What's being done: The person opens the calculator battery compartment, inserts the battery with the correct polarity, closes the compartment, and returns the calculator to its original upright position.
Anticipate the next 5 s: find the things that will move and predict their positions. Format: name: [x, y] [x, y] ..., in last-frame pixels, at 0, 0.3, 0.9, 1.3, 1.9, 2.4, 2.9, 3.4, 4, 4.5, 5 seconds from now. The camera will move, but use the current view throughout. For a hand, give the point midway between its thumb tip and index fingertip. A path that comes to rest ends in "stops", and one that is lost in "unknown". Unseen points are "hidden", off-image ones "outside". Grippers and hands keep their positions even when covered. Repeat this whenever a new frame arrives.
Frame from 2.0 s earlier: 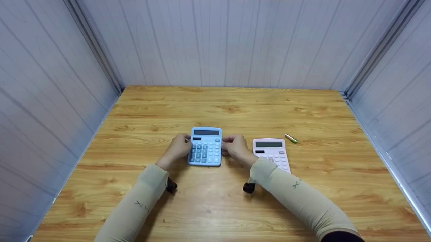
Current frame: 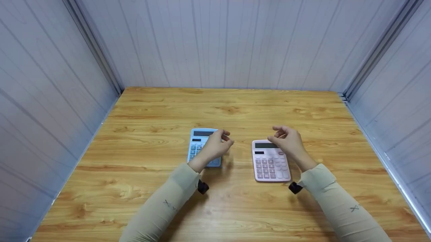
pink calculator: [271, 161] [271, 161] [271, 161] [271, 161] [272, 160] [271, 160] [268, 154] [267, 147] [264, 140] [260, 142] [260, 146]
left hand: [230, 136] [237, 140] [247, 147] [250, 151] [250, 150] [251, 149] [250, 139] [250, 135] [250, 139] [247, 143] [245, 146]
right hand: [268, 132] [276, 134] [282, 139] [282, 144] [279, 146] [279, 145] [279, 137] [280, 133] [280, 131] [276, 133] [272, 132]

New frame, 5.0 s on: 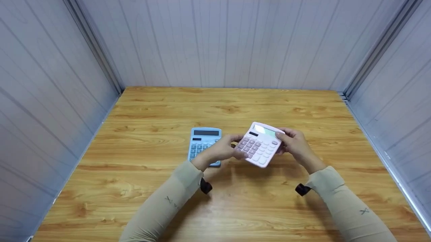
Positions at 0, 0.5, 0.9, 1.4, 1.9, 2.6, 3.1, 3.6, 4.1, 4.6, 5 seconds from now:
pink calculator: [260, 145] [261, 141] [262, 141] [261, 140] [258, 135] [251, 131] [248, 130] [246, 133] [244, 137] stops
left hand: [245, 145] [247, 145] [251, 145] [253, 145] [245, 133] [236, 126] [232, 124] [232, 128] [232, 130] [234, 133] [234, 133]
right hand: [272, 131] [273, 131] [272, 132] [272, 134] [278, 125] [271, 125] [264, 126] [262, 126] [255, 130] stops

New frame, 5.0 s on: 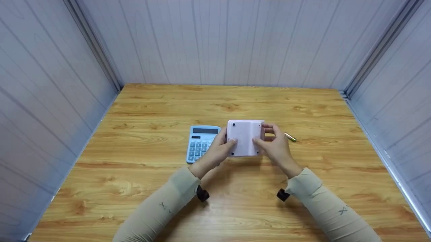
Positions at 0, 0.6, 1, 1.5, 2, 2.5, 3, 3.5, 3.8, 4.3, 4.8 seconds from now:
pink calculator: [245, 138] [243, 137] [241, 135] [241, 136] [241, 135] [237, 132] stops
pink battery cover: [259, 138] [259, 135] [258, 135] [258, 136] [257, 135] [264, 132] [268, 140] [270, 151] [271, 156] stops
left hand: [234, 132] [231, 130] [230, 129] [230, 129] [230, 129] [225, 127] [221, 125] [221, 126] stops
right hand: [255, 130] [255, 130] [253, 132] [252, 133] [252, 134] [261, 129] [265, 139] [265, 150] [266, 155] [267, 155] [270, 152]

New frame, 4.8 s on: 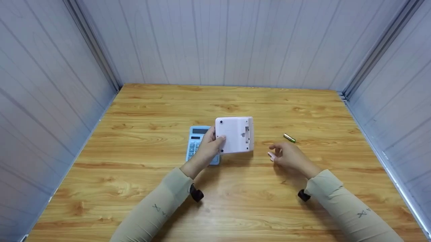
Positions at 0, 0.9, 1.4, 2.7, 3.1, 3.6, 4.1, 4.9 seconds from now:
green and gold battery: [290, 138] [290, 138] [290, 138] [288, 136] [288, 135] [286, 132] [282, 132] [271, 135]
right hand: [269, 152] [279, 138] [284, 133] [283, 137] [283, 134] [281, 133] [277, 133] [267, 136]

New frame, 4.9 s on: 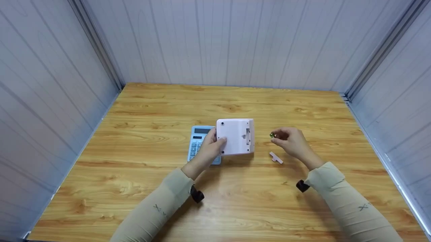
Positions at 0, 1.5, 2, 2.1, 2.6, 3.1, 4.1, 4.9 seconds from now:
green and gold battery: [273, 135] [257, 138] [256, 141] stops
right hand: [269, 136] [256, 135] [256, 133] [256, 131] [257, 130] [256, 132] [260, 136] [270, 148]

